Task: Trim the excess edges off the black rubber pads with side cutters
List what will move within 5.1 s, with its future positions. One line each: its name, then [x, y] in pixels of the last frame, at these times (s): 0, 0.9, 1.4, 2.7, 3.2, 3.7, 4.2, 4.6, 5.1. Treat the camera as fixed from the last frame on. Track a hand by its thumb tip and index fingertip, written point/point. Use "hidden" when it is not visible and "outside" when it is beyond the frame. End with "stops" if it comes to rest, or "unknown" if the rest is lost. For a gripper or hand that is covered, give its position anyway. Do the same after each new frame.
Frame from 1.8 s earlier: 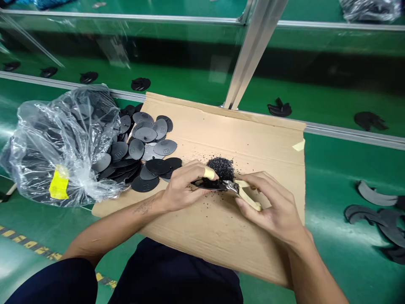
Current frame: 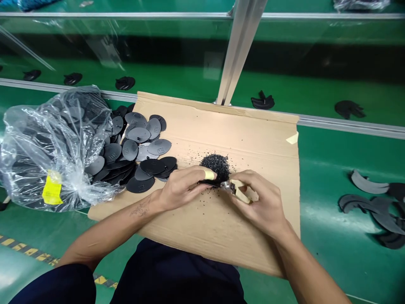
yellow-handled side cutters: [236, 189] [237, 186] [239, 186] [265, 161] [263, 165] stops
round black layered pad: [211, 182] [216, 188] [216, 187] [193, 90] [172, 89] stops
curved black layered pad: [263, 101] [263, 101] [263, 101] [263, 101] [344, 87] [351, 85] [325, 211] [307, 217] [279, 214]
small black oval disc: hidden hidden hidden hidden hidden hidden hidden [151, 151] [227, 173]
left hand: [209, 181]/[216, 177] [204, 182]/[219, 178] [203, 181]/[220, 177] [191, 81]/[195, 84] [249, 103]/[245, 108] [267, 91]/[266, 90] [169, 171]/[170, 162] [154, 154]/[154, 157] [214, 175]/[226, 176]
right hand: [229, 185]/[228, 179] [234, 183]/[228, 174] [236, 184]/[231, 177] [260, 160]/[261, 156] [257, 166]/[258, 162] [269, 162]/[277, 143] [251, 167]/[243, 159] [247, 166]/[242, 164] [241, 178]/[229, 175]

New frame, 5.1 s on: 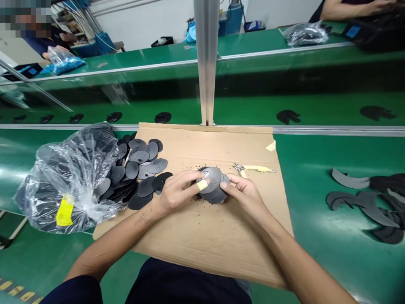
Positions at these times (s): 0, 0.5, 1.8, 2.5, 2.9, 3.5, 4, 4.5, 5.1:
yellow-handled side cutters: [246, 171] [246, 171] [246, 171] [246, 171] [246, 171] [246, 171] [246, 171] [234, 172] [217, 188]
curved black layered pad: [216, 189] [217, 190] [209, 196] [207, 202] [207, 203] [206, 202] [205, 190] [200, 184] [203, 190]
small black oval disc: [209, 179] [207, 178] [201, 191] [199, 196] [199, 197] [199, 197] hidden hidden hidden
left hand: [200, 182]/[209, 181] [196, 186]/[206, 183] [206, 196]/[208, 182] [202, 195]/[205, 189] [205, 200]/[208, 188] [204, 199]/[210, 189] [204, 191]/[209, 179] [199, 183]/[198, 176] [201, 190]/[201, 182]
right hand: [218, 181]/[213, 181] [217, 179]/[217, 184] [214, 193]/[204, 188] [211, 196]/[201, 190] [212, 199]/[201, 190] [212, 199]/[201, 190] [215, 192]/[212, 176] [230, 175]/[226, 166] [215, 192]/[210, 177]

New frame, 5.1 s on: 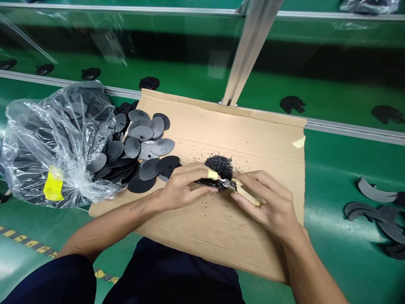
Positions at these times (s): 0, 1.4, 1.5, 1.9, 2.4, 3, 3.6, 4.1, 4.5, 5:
yellow-handled side cutters: [239, 189] [258, 189] [252, 187] [244, 190] [244, 186] [265, 171] [287, 176] stops
curved black layered pad: [215, 184] [219, 186] [219, 188] [220, 190] [223, 189] [215, 181] [227, 188] [207, 114] [201, 91] [185, 88]
curved black layered pad: [292, 104] [292, 104] [292, 104] [292, 104] [292, 104] [292, 104] [292, 104] [292, 104] [292, 104] [302, 105]
left hand: [219, 188]/[220, 179] [199, 177]/[221, 176] [199, 178]/[222, 176] [204, 183]/[223, 180] [212, 188]/[226, 182] [217, 183]/[218, 177] [228, 192]/[225, 181] [205, 111]/[206, 113] [207, 91]/[202, 92] [277, 106]/[282, 109]
right hand: [233, 192]/[233, 175] [243, 187]/[243, 177] [243, 183]/[242, 174] [241, 184]/[234, 175] [241, 181]/[236, 175] [251, 170]/[253, 158] [238, 191]/[230, 193] [249, 183]/[238, 176] [240, 186]/[233, 183] [243, 183]/[236, 182]

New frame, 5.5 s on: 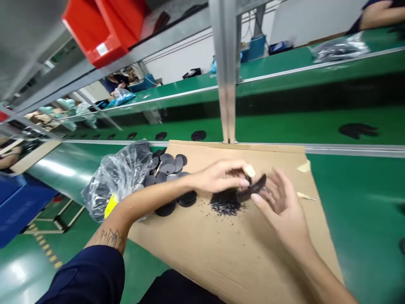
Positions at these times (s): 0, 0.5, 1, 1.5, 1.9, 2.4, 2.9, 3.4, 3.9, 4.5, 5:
yellow-handled side cutters: [299, 195] [299, 195] [299, 195] [299, 195] [299, 195] [299, 195] [299, 195] [299, 195] [299, 195] [299, 195] [267, 194]
curved black layered pad: [252, 187] [238, 205] [231, 226] [221, 216] [221, 216] [221, 218] [222, 206] [218, 214] [217, 212] [218, 214] [214, 201]
small black oval disc: hidden [174, 164] [218, 207] [219, 206] [219, 207] [220, 209] [218, 205] [215, 212] [215, 211] [215, 214] hidden
left hand: [250, 184]/[250, 180] [179, 162]/[178, 155] [216, 198]/[220, 197] [217, 197]/[221, 195] [218, 198]/[220, 199] [219, 200]/[222, 200] [223, 209]/[223, 199] [220, 214]/[222, 204] [220, 215]/[224, 205] [222, 218]/[226, 206] [217, 201]/[219, 194]
right hand: [252, 190]/[263, 167] [233, 194]/[239, 200] [223, 216]/[228, 214] [220, 214]/[222, 209] [218, 212]/[220, 204] [218, 209]/[223, 210] [225, 207]/[222, 206] [227, 215]/[217, 207] [225, 216]/[216, 208] [227, 218]/[215, 210] [263, 199]/[274, 190]

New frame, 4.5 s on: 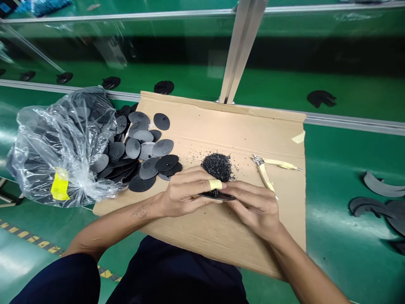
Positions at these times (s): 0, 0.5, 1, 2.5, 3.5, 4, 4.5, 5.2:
yellow-handled side cutters: [265, 165] [267, 166] [238, 182] [229, 199] [242, 186] [241, 186] [244, 184] [241, 193]
curved black layered pad: [218, 195] [213, 178] [216, 180] [218, 183] [218, 187] [219, 189] [220, 186] [215, 180]
left hand: [222, 198]/[230, 186] [215, 176]/[216, 167] [217, 180]/[217, 172] [212, 181]/[218, 177] [204, 177]/[220, 174] [205, 180]/[223, 178] [203, 180]/[222, 173] [215, 192]/[224, 174]
right hand: [225, 194]/[214, 188] [258, 170]/[271, 161] [233, 186]/[229, 168] [230, 189]/[223, 185] [238, 180]/[234, 172] [241, 178]/[235, 174] [241, 179]/[233, 173] [236, 185]/[230, 180]

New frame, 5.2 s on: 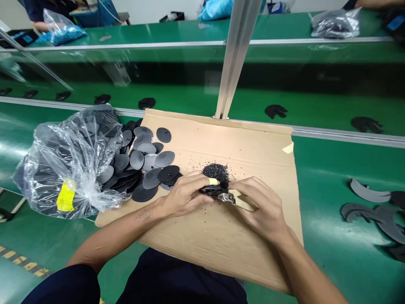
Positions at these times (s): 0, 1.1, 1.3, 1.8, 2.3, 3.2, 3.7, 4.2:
yellow-handled side cutters: [236, 199] [264, 172] stops
curved black layered pad: [213, 190] [196, 110] [186, 108] stops
curved black layered pad: [275, 111] [275, 111] [275, 111] [275, 110] [243, 192] [227, 199] [224, 201] [222, 197]
left hand: [213, 199]/[220, 183] [210, 110]/[206, 112] [249, 128]/[241, 131] [279, 112]/[281, 116] [216, 170]/[216, 168] [212, 186]/[219, 191] [208, 186]/[217, 190] [216, 191]/[217, 177]
right hand: [231, 193]/[226, 188] [265, 175]/[259, 170] [262, 176]/[258, 171] [261, 171]/[262, 163] [248, 187]/[240, 183] [227, 198]/[224, 192] [223, 192]/[226, 198] [222, 189]/[223, 195]

